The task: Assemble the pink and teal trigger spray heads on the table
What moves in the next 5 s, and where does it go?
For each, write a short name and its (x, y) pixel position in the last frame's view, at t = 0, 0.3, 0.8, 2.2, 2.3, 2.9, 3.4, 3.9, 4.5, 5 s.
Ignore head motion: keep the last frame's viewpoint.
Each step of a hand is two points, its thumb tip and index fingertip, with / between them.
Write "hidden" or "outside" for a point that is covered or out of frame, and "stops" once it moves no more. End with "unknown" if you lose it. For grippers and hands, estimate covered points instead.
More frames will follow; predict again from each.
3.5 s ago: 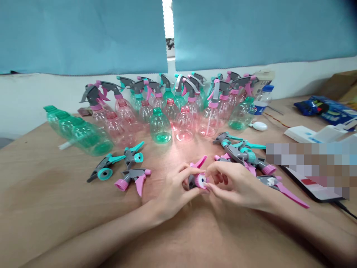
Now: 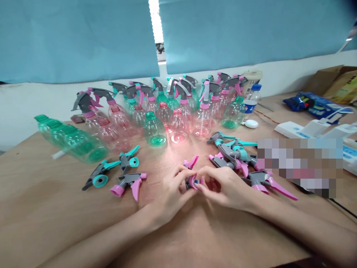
pink and gray trigger spray head: (191, 179) (192, 180) (192, 171) (225, 149) stops
pink and gray trigger spray head: (129, 182) (129, 182) (129, 182) (129, 182) (129, 182) (124, 202) (158, 185) (181, 173) (182, 177) (184, 175)
left hand: (196, 187)/(199, 178) (196, 187)/(200, 178) (193, 181)/(194, 168) (149, 167)/(155, 163) (130, 174)/(142, 171) (129, 221)/(140, 201) (166, 189)/(170, 183) (189, 181)/(188, 171) (189, 183)/(189, 172) (189, 183)/(191, 167)
right hand: (201, 186)/(199, 185) (200, 184)/(201, 186) (212, 174)/(211, 176) (205, 192)/(207, 201) (200, 192)/(204, 200) (187, 190)/(188, 192) (190, 181)/(191, 181) (190, 184)/(189, 173) (190, 187)/(187, 174) (189, 189)/(185, 174)

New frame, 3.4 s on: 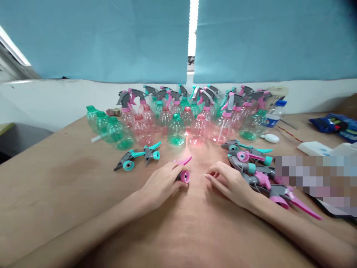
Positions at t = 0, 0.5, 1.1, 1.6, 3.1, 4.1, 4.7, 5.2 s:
pink and gray trigger spray head: (182, 173) (205, 166) (205, 169) (206, 169) (208, 174) (205, 167) (205, 167) (207, 170)
small white gasket: hidden (204, 169) (205, 173) (206, 172) hidden (214, 162) (218, 154) (211, 174)
left hand: (186, 181)/(189, 176) (207, 177)/(208, 168) (207, 179)/(208, 169) (207, 179)/(210, 165) (210, 185)/(215, 182) (206, 177)/(210, 166) (207, 177)/(209, 166) (208, 179)/(211, 168)
right hand: (209, 176)/(209, 178) (209, 179)/(208, 169) (209, 181)/(206, 171) (207, 183)/(204, 170) (208, 187)/(213, 187) (218, 165)/(214, 160) (225, 159)/(219, 153) (215, 173)/(214, 174)

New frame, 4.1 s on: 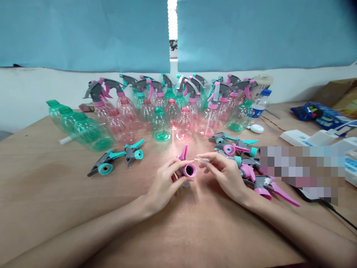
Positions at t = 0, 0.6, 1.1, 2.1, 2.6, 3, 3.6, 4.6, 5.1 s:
pink and gray trigger spray head: (187, 168) (187, 168) (189, 171) (190, 174) (188, 174) (189, 175) (191, 176) (219, 144) (233, 152)
small white gasket: (198, 160) (203, 151) (195, 174) (192, 177) (194, 177) (193, 177) (193, 178) hidden hidden
left hand: (191, 176)/(195, 165) (191, 177)/(193, 165) (193, 179)/(195, 167) (192, 182)/(195, 170) (191, 182)/(196, 173) (193, 183)/(197, 174) (196, 184)/(196, 173) (216, 152)/(221, 141) unknown
right hand: (202, 163)/(198, 158) (210, 157)/(204, 150) (199, 173)/(198, 174) (199, 177)/(197, 176) (199, 180)/(196, 177) (197, 178)/(196, 178) (196, 185)/(194, 179) (199, 211)/(198, 210) (223, 168)/(218, 172)

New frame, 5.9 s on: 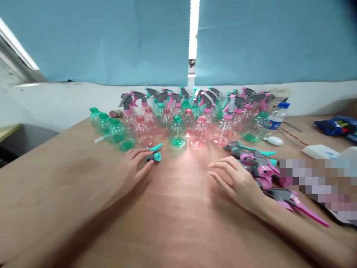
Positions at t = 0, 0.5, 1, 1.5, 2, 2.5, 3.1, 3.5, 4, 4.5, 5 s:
teal and gray trigger spray head: (129, 164) (125, 170) (135, 175) (192, 174) (205, 172) (206, 171) (208, 175) (209, 175) (199, 160) stops
small white gasket: hidden hidden (139, 177) (195, 177) (207, 175) (207, 173) (210, 179) (212, 179) (213, 183) (213, 186) (213, 183)
left hand: (152, 162)/(154, 154) (120, 181)/(133, 175) (140, 183)/(141, 175) (201, 184)/(194, 174) (212, 180)/(211, 172) (211, 179)/(213, 170) (214, 186)/(215, 178) (213, 186)/(215, 179) (204, 170)/(202, 161) stops
right hand: (214, 175)/(211, 169) (157, 171)/(152, 155) (165, 175)/(161, 157) (211, 171)/(210, 168) (213, 178)/(209, 174) (212, 178)/(208, 174) (213, 181)/(211, 179) (216, 177)/(215, 182) (218, 176)/(217, 180) (213, 182)/(212, 176) (210, 187)/(213, 181)

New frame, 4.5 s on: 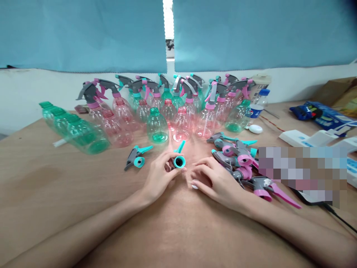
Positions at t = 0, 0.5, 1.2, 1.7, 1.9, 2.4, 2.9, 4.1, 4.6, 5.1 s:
teal and gray trigger spray head: (178, 159) (178, 159) (181, 165) (189, 174) (189, 176) (190, 176) (190, 180) (190, 179) stops
small white gasket: (195, 186) (196, 181) (194, 174) (193, 177) (192, 180) (191, 179) (192, 182) (193, 182) (193, 180) (192, 179)
left hand: (185, 168)/(183, 159) (186, 168)/(184, 158) (187, 172)/(185, 165) (192, 183)/(193, 171) (195, 185)/(194, 173) (195, 184)/(195, 169) (195, 187)/(195, 171) (198, 191)/(193, 180) (197, 189)/(195, 177) (196, 186)/(194, 176)
right hand: (195, 181)/(194, 175) (193, 186)/(195, 179) (202, 174)/(193, 174) (201, 177)/(198, 178) (200, 179)/(193, 179) (203, 180)/(198, 176) (202, 184)/(195, 176) (199, 183)/(197, 182) (198, 181)/(197, 184) (198, 179)/(196, 179)

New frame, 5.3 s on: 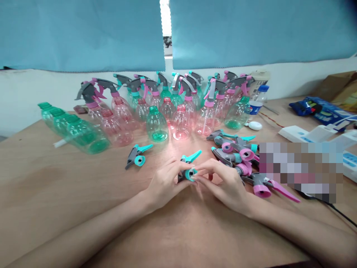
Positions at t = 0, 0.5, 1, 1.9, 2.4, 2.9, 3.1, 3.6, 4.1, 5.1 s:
teal and gray trigger spray head: (189, 173) (185, 163) (230, 135) (235, 142) stops
teal and gray trigger spray head: (137, 156) (137, 156) (137, 156) (136, 159) (136, 160) (175, 162) (189, 166) (188, 165) (190, 164) (193, 168)
small white gasket: (191, 174) (187, 166) hidden hidden hidden hidden hidden hidden hidden hidden
left hand: (196, 182)/(193, 172) (189, 170)/(190, 159) (236, 143)/(240, 129) (179, 148)/(180, 144) (138, 167)/(144, 157) (180, 172)/(180, 162) (194, 175)/(194, 164) (191, 172)/(193, 161) (190, 171)/(195, 162) (194, 174)/(199, 166)
right hand: (197, 177)/(195, 173) (201, 181)/(198, 177) (192, 222)/(205, 216) (196, 181)/(198, 178) (194, 174)/(189, 161) (200, 173)/(195, 166) (201, 173)/(197, 167) (194, 180)/(191, 166) (195, 179)/(192, 165) (198, 178)/(195, 172)

